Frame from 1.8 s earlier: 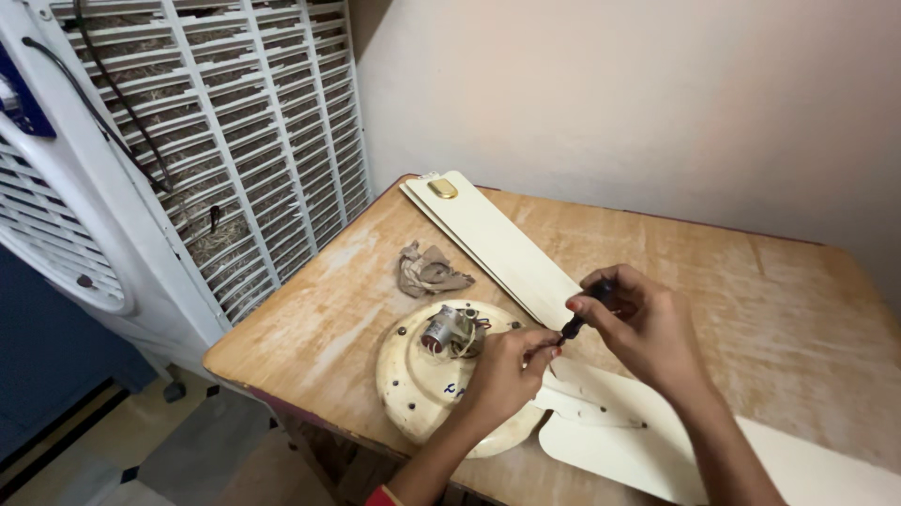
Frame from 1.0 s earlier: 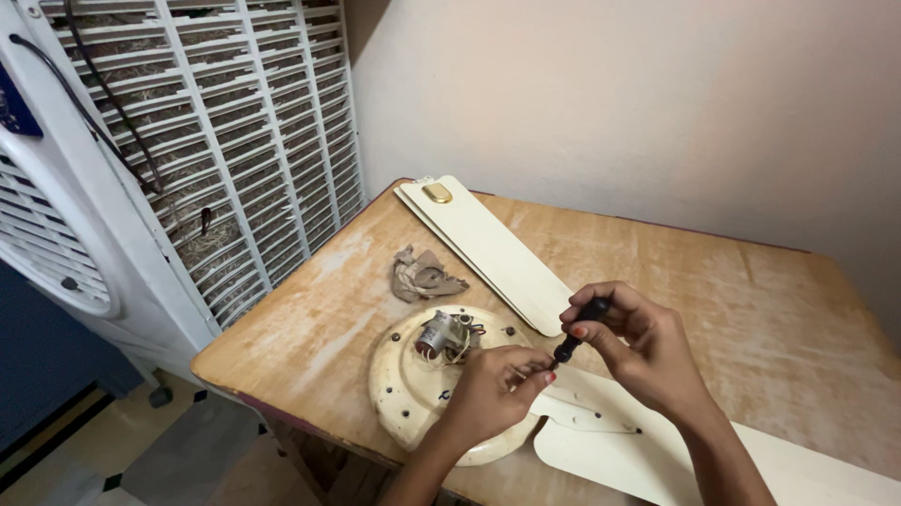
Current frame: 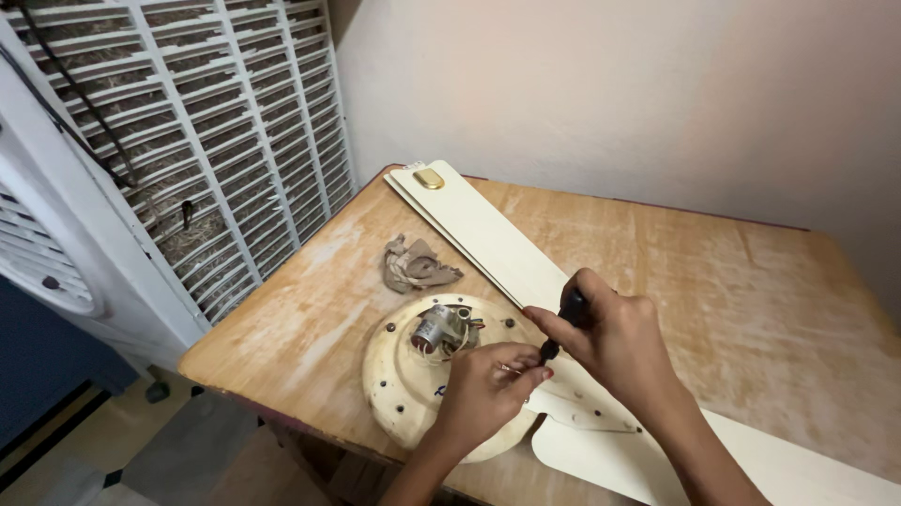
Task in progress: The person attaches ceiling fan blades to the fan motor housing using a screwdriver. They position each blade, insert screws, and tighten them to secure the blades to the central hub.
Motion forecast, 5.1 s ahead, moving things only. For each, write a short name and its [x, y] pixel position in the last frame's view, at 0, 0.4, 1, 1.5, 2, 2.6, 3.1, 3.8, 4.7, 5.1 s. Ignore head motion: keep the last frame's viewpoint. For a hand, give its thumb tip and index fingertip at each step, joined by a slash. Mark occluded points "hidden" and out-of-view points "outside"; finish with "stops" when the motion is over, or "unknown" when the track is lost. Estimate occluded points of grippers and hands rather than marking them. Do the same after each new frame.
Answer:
black-handled screwdriver: [552, 344] [544, 343] [538, 347] [536, 342] [539, 351] [574, 360] [684, 310] [653, 331] [605, 365] [609, 342]
cream fan blade: [732, 464] [732, 464] [732, 464] [732, 464] [732, 464] [732, 464] [732, 464] [732, 464] [753, 415] [744, 353]
left hand: [546, 370]/[542, 355] [530, 367]/[544, 365] [542, 371]/[533, 361] [531, 365]/[539, 359] [540, 370]/[535, 366] [556, 374]/[552, 366] [591, 317]/[585, 314] [581, 323]/[581, 321] [466, 340]/[449, 315] [461, 350]/[440, 320]
right hand: [535, 311]/[577, 313] [533, 323]/[532, 301] [505, 318]/[551, 314] [540, 330]/[527, 311] [546, 333]/[538, 319] [580, 363]/[592, 340] [698, 291]/[709, 295] [632, 351]/[635, 328] [610, 440]/[591, 387] [615, 396]/[597, 357]

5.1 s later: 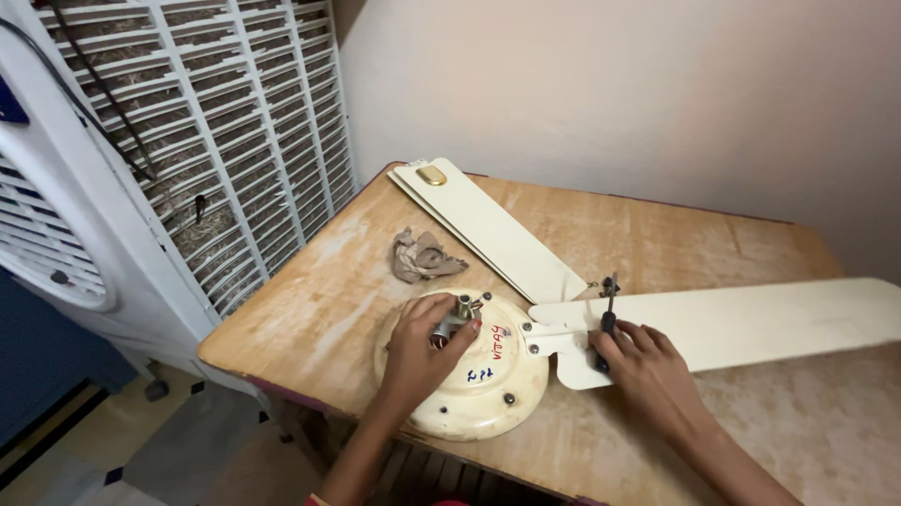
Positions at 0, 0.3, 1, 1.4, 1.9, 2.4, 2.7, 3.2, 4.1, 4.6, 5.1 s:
black-handled screwdriver: [608, 320] [608, 301] [552, 268] [496, 252] [496, 237] [496, 221] [497, 227] [489, 220] [464, 153] [535, 175] [743, 256]
round cream fan motor housing: [462, 364] [459, 364] [459, 362] [460, 355] [458, 345] [457, 342] [456, 341] [461, 337] [456, 340] [455, 354] [457, 361]
cream fan blade: [732, 327] [688, 286] [519, 189] [519, 189] [519, 189] [519, 189] [519, 189] [519, 189] [519, 189] [519, 189] [620, 189]
cream fan blade: [491, 232] [491, 232] [491, 232] [491, 232] [470, 209] [468, 206] [469, 205] [473, 205] [422, 105] [433, 180] [608, 264]
left hand: [474, 327]/[452, 300] [471, 327]/[450, 302] [480, 317]/[456, 308] [451, 280]/[447, 306] [458, 284]/[447, 291] [460, 285]/[449, 287] [462, 289]/[450, 294] [467, 290]/[453, 274] [478, 309]/[464, 282] [441, 283]/[400, 248] [501, 351]/[467, 270]
right hand: [615, 370]/[598, 335] [610, 345]/[598, 316] [533, 286]/[544, 267] [492, 270]/[495, 255] [483, 256]/[486, 246] [478, 249]/[483, 237] [485, 246]/[490, 239] [486, 237]/[484, 228] [463, 185]/[455, 177] [528, 200]/[534, 190] [722, 273]/[740, 262]

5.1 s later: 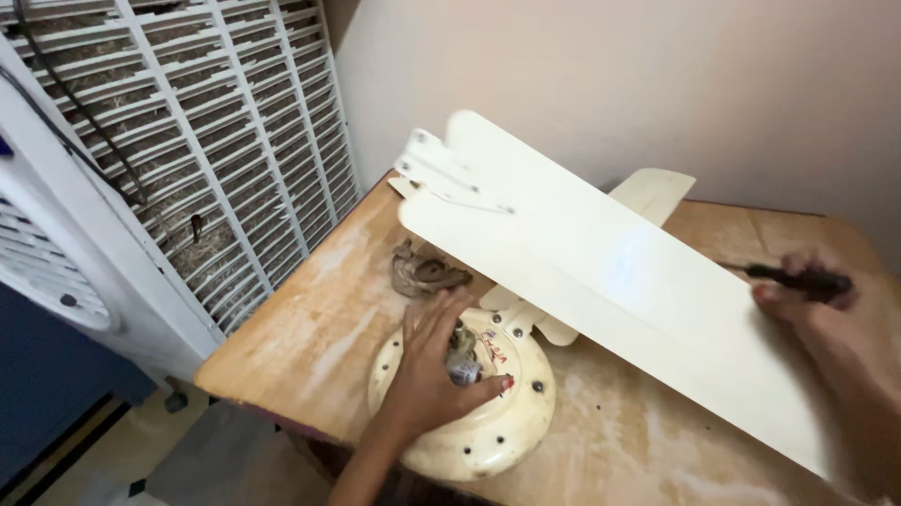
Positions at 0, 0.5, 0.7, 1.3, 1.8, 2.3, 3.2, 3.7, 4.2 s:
black-handled screwdriver: [781, 274] [868, 388] [884, 398] [866, 397] [888, 396] [884, 384] [642, 426] [656, 434] [650, 438]
cream fan blade: [636, 208] [544, 250] [531, 244] [478, 245] [488, 244] [488, 244] [475, 247] stops
cream fan blade: [626, 281] [732, 436] [746, 454] [744, 476] [781, 463] [806, 473] [769, 455] [756, 465] [741, 465]
left hand: [508, 386]/[470, 295] [499, 385]/[468, 324] [510, 380]/[471, 324] [517, 374]/[456, 319] outside/[667, 469] outside/[684, 463] [546, 480]/[543, 446] [534, 471]/[530, 440] [541, 476]/[533, 440]
right hand: [757, 293]/[779, 281] [865, 401]/[887, 397] [872, 406]/[898, 401] [869, 423]/[896, 427] [891, 425]/outside [856, 419]/[871, 402] [666, 493]/[637, 451] outside/[646, 458] outside/[644, 464]

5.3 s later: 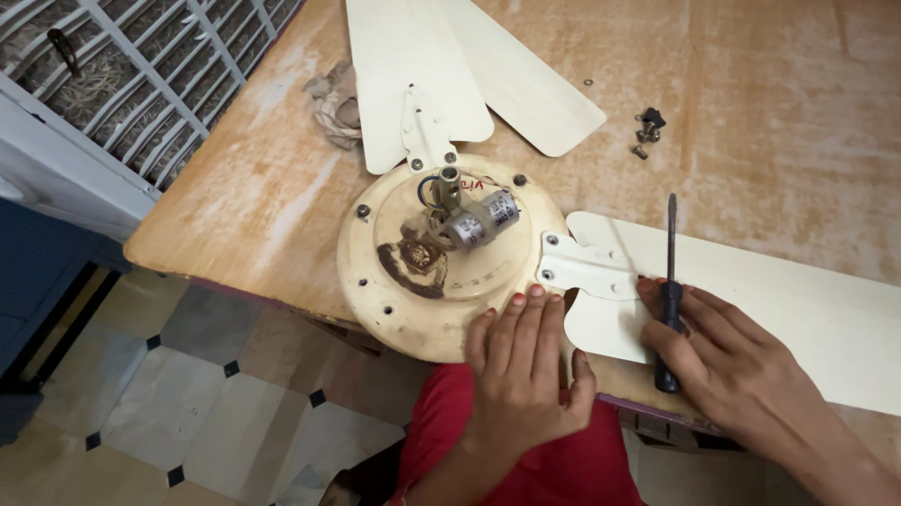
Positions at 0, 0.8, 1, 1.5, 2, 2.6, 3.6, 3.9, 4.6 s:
black-handled screwdriver: [670, 295] [666, 291] [674, 289] [786, 159] [678, 109] [656, 109] [729, 80] [756, 69] outside
cream fan blade: [412, 59] [417, 37] stops
small metal screw: [639, 152] [639, 152] [639, 152] [639, 152] [639, 152] hidden [660, 110] [673, 96] [755, 27]
small metal washer: [587, 82] [587, 82] [587, 82] [587, 82] [587, 82] [587, 82] [616, 84] [625, 85] [759, 13]
left hand: [573, 353]/[550, 299] [620, 370]/[596, 301] [653, 370]/[619, 305] [654, 283]/[651, 252] [557, 119]/[567, 112] [564, 95]/[554, 84] [565, 91]/[563, 89] [624, 85]/[616, 81] outside/[754, 12]
right hand: [680, 366]/[659, 319] [676, 378]/[666, 324] [684, 399]/[677, 324] [769, 205]/[763, 184] [682, 146]/[661, 116] [644, 159]/[645, 136] [678, 106]/[704, 81] [698, 87]/[733, 63] [796, 9]/outside

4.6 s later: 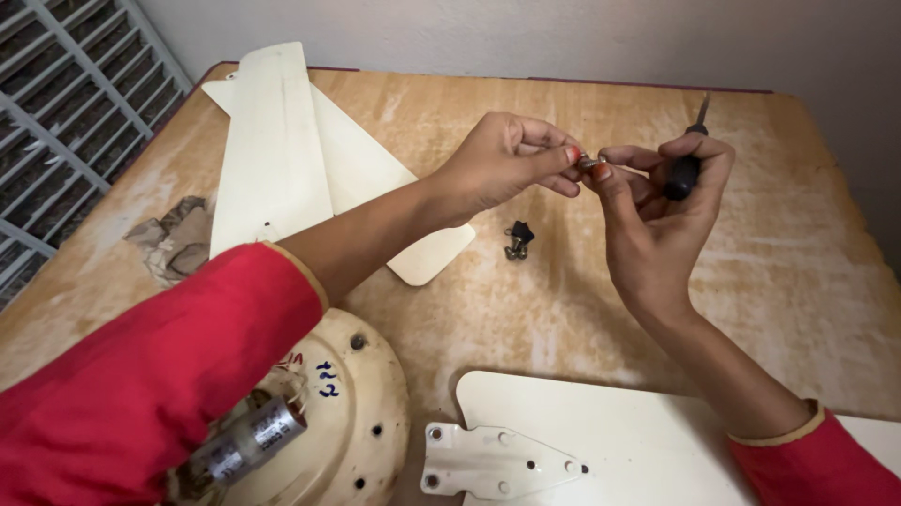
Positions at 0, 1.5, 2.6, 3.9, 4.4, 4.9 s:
black-handled screwdriver: [690, 152] [759, 482] [548, 482] outside outside outside
cream fan blade: [676, 453] [676, 453] [754, 503] outside [693, 494] [679, 483]
small metal screw: [590, 164] [560, 438] outside hidden hidden hidden
small metal washer: [581, 162] [558, 407] hidden hidden hidden hidden
left hand: [573, 150]/[581, 157] [537, 402]/[555, 370] outside/[409, 491] outside [349, 496]/[383, 485] outside/[375, 493]
right hand: [609, 164]/[661, 157] [589, 451]/[682, 487] outside outside outside outside

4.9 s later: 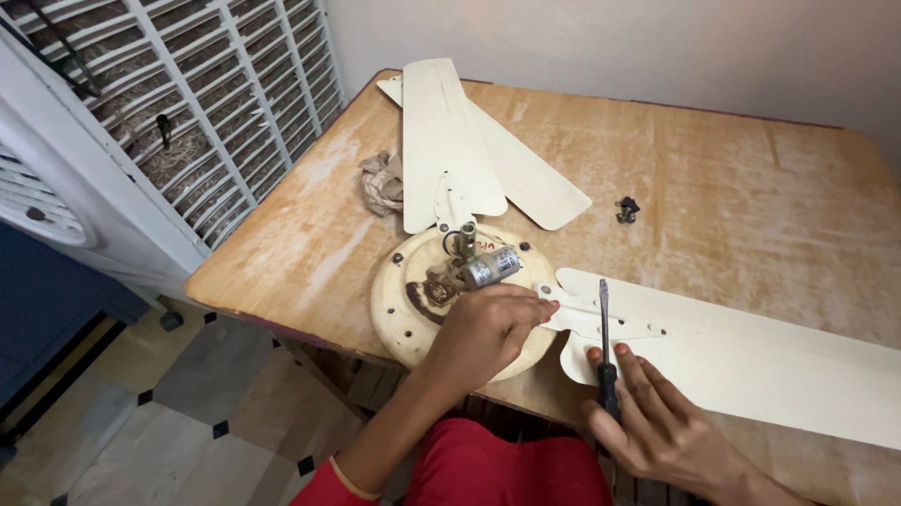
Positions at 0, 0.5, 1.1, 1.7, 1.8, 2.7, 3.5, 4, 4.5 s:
black-handled screwdriver: [607, 365] [603, 364] [602, 367] [603, 363] [601, 362] [598, 365] [601, 362] [681, 363] [645, 315]
right hand: [598, 402]/[614, 405] [600, 404]/[610, 404] [594, 402]/[615, 406] [601, 403]/[619, 407] [601, 403]/[619, 407] [600, 403]/[620, 410] [607, 413]/[611, 402] [706, 386]/[661, 359] [670, 299]/[634, 312]

